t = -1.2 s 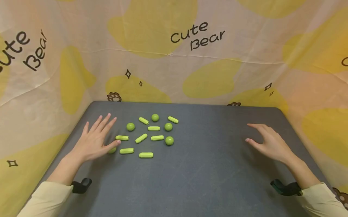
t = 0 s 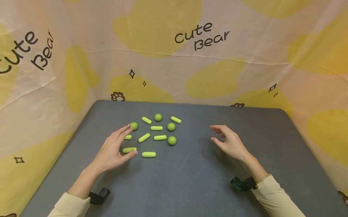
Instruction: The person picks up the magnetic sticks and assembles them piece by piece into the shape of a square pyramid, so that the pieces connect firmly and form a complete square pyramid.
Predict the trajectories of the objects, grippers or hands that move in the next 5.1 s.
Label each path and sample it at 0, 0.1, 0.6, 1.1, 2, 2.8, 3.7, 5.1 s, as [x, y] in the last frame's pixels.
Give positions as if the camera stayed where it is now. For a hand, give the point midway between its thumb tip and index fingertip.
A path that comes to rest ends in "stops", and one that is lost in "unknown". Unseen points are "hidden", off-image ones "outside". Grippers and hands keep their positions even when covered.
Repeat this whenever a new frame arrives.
light green magnetic stick: [149, 155] [149, 155] [149, 155] [149, 155] [149, 154] [151, 155] [152, 150] [173, 144]
green magnetic ball: [172, 140] [172, 140] [172, 140] [172, 140] [172, 140] [172, 140] [172, 140] [197, 140]
left hand: [133, 141] [135, 142] [145, 150] [150, 154] [149, 155] [151, 155] [153, 152] [173, 144]
right hand: [210, 134] [207, 134] [194, 137] [185, 140] [173, 141] [170, 138] [168, 140] [194, 140]

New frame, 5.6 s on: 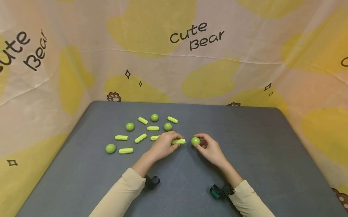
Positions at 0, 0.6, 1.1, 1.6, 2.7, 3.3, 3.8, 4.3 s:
light green magnetic stick: [178, 142] [184, 141] [186, 144] stops
left hand: [179, 142] [185, 142] [186, 144] [186, 145] [174, 143] [142, 137] [116, 136] [110, 143]

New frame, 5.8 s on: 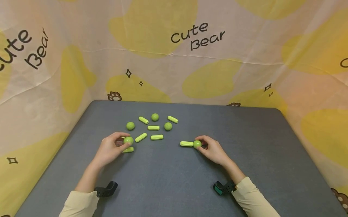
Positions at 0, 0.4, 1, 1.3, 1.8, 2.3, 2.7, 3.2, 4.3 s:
light green magnetic stick: [186, 143] [186, 144] [184, 144] [183, 144] [182, 144] [182, 145] [182, 145] [183, 146] [192, 152]
green magnetic ball: [197, 144] [196, 144] [194, 144] [194, 144] [193, 144] [192, 145] [193, 145] [194, 150] [199, 162]
green magnetic ball: [128, 141] [145, 141] [162, 143] [166, 144] [172, 144] [171, 145] [171, 145] [173, 142] [186, 143]
left hand: [128, 141] [144, 140] [163, 143] [167, 143] [172, 144] [172, 145] [172, 144] [172, 142] [185, 142]

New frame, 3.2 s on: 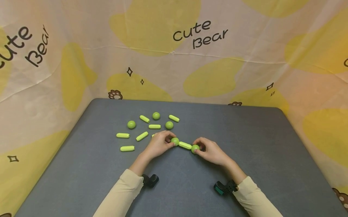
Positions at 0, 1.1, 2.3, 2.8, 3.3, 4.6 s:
light green magnetic stick: [185, 145] [193, 152] stops
green magnetic ball: [195, 149] [200, 162] [195, 163] stops
green magnetic ball: [175, 142] [188, 142] [191, 142] stops
light green magnetic stick: [153, 136] [153, 136] [153, 136] [153, 136] [153, 136] [164, 137]
left hand: [174, 141] [186, 141] [182, 138] [165, 133] [160, 134] [164, 136]

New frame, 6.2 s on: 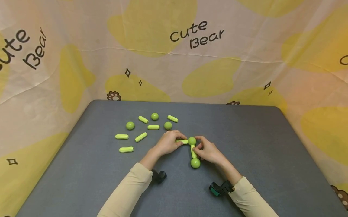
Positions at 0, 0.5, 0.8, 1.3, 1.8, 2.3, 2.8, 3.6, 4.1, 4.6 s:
green magnetic ball: [168, 125] [168, 125] [168, 125] [168, 125] [168, 125] [168, 125] [167, 125] [169, 127] [170, 133] [170, 140]
left hand: [183, 141] [184, 141] [185, 141] [183, 139] [173, 128] [169, 124] [168, 124] [169, 126] [170, 132] [170, 139]

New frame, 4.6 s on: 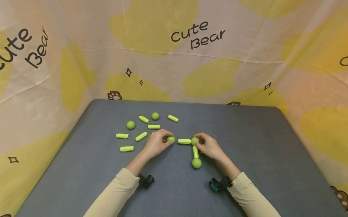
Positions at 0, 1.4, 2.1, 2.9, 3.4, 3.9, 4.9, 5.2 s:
light green magnetic stick: [196, 152] [196, 152] [194, 154] [188, 155] stops
green magnetic ball: [196, 163] [196, 164] [190, 165] [177, 159] [174, 155] stops
green magnetic ball: [195, 141] [196, 141] [198, 145] [197, 150] [196, 156] stops
light green magnetic stick: [185, 141] [186, 141] [188, 141] [192, 141] [195, 145] stops
green magnetic ball: [171, 140] [175, 140] [179, 137] [187, 133] [194, 136] stops
left hand: [171, 139] [175, 140] [174, 140] [179, 159] [175, 155] [175, 155] [135, 140] [127, 144]
right hand: [192, 141] [190, 138] [193, 143] [194, 148] [196, 149] [195, 146] stops

